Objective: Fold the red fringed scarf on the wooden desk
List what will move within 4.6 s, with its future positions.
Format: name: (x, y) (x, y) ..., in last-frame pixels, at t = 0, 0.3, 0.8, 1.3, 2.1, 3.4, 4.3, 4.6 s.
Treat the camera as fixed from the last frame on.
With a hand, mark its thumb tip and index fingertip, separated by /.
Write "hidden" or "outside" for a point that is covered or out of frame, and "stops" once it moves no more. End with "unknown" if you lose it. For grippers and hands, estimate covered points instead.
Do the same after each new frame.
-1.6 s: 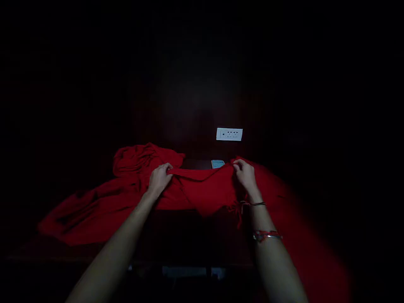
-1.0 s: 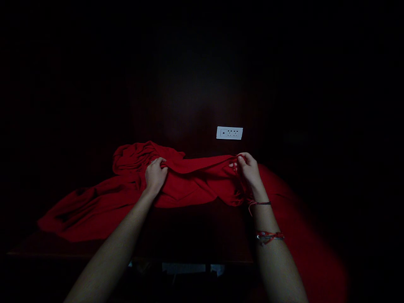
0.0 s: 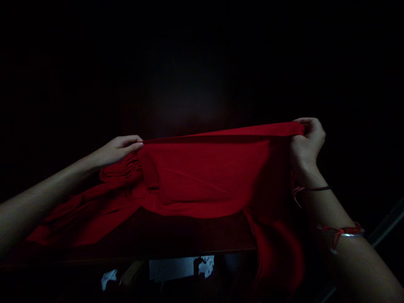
red fringed scarf: (211, 174) (193, 193) (206, 209) (202, 210) (196, 211) (201, 211) (206, 212) (207, 214)
left hand: (143, 142)/(142, 147) (149, 132)/(150, 135) (176, 161)/(178, 161) (190, 191)/(188, 181) (185, 190)/(185, 181) (175, 217)/(183, 201) (199, 200)/(198, 189) (198, 199)/(198, 188)
right hand: (300, 133)/(294, 121) (288, 146)/(284, 142) (273, 165)/(270, 165) unknown

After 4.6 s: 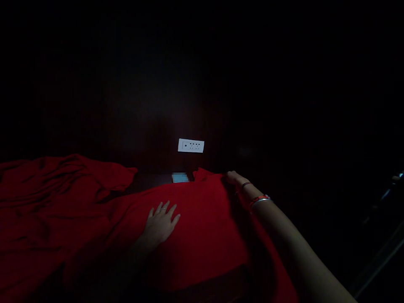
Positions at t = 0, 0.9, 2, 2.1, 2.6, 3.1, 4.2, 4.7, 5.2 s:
red fringed scarf: (186, 229) (188, 225) (174, 230) (174, 230) (168, 236) (158, 237) (157, 237) (159, 238) (157, 242)
left hand: (178, 216)/(175, 205) (176, 214)/(174, 204) (168, 208)/(161, 199) (166, 208)/(158, 200) (169, 212)/(157, 202) (151, 213)/(145, 204) outside outside (78, 236)/(112, 213)
right hand: (226, 180)/(225, 181) (227, 187)/(229, 187) (186, 194)/(190, 184) (177, 196)/(181, 186) (167, 204)/(172, 194) (164, 212)/(164, 203) (144, 236)/(141, 217) unknown

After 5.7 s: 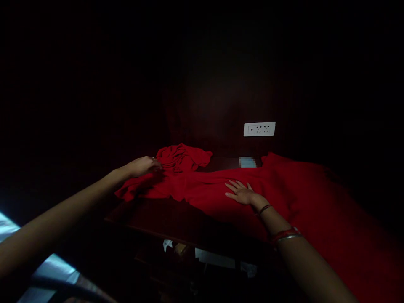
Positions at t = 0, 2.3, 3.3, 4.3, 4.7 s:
red fringed scarf: (227, 204) (224, 198) (223, 199) (219, 200) (218, 201)
left hand: (156, 168)/(159, 170) (196, 190)/(195, 181) (214, 185)/(209, 177) (177, 178)/(172, 168) (190, 170)/(192, 160)

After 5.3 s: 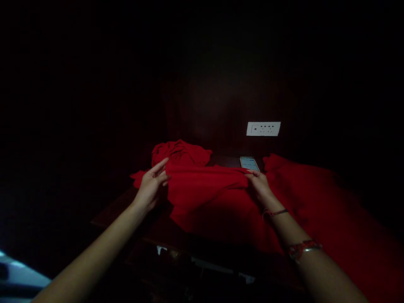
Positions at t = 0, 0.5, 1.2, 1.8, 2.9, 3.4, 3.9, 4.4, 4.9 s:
red fringed scarf: (218, 200) (218, 207) (219, 203) (217, 204) (212, 201) (212, 192) (211, 204) (210, 203) (208, 195)
left hand: (174, 179)/(169, 161) (202, 187)/(197, 179) (192, 178)/(186, 178) (170, 197)/(166, 199) (175, 184)/(169, 184) (142, 183)/(144, 180) (168, 186)/(165, 181) (162, 166)/(161, 167) (103, 183)/(106, 183)
right hand: (244, 174)/(243, 171) (214, 183)/(215, 174) (211, 169)/(215, 159) (207, 177)/(206, 171) (203, 171)/(200, 168) (229, 161)/(225, 161) (194, 176)/(196, 166) (188, 179)/(185, 177) (200, 154)/(201, 153)

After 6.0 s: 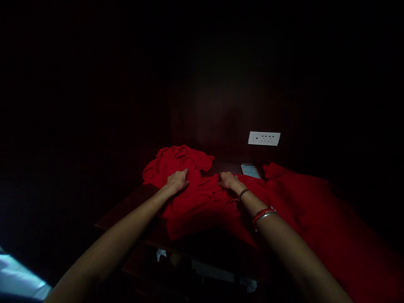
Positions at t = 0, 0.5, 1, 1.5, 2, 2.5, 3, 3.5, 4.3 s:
red fringed scarf: (218, 206) (222, 211) (230, 205) (227, 204) (242, 213) (241, 211) (239, 204) (233, 212) (272, 194)
left hand: (189, 180)/(187, 172) (199, 188)/(199, 177) (159, 189)/(157, 191) (203, 193)/(203, 186) (237, 188)/(236, 181) (220, 178)/(222, 178) (221, 171)/(219, 170) (203, 191)/(204, 182) (206, 184)/(207, 179)
right hand: (219, 183)/(219, 180) (236, 170)/(233, 169) (247, 202)/(247, 194) (246, 209)/(246, 198) (280, 187)/(278, 181) (268, 180)/(266, 172) (281, 168)/(279, 166) (271, 187)/(265, 176) unknown

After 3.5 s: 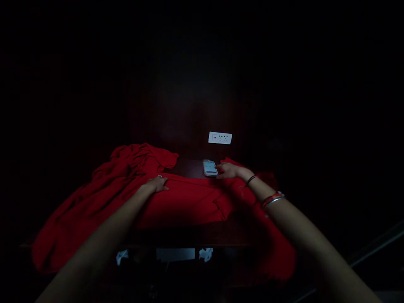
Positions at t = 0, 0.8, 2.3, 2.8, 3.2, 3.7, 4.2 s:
red fringed scarf: (193, 202) (223, 183) (224, 195) (227, 197) (217, 199) (215, 206) (210, 203)
left hand: (167, 187)/(168, 179) (168, 181)/(171, 176) (194, 180)/(194, 182) (208, 180)/(207, 176) (180, 219)/(185, 219) (195, 192)/(195, 191) (180, 194)/(174, 195)

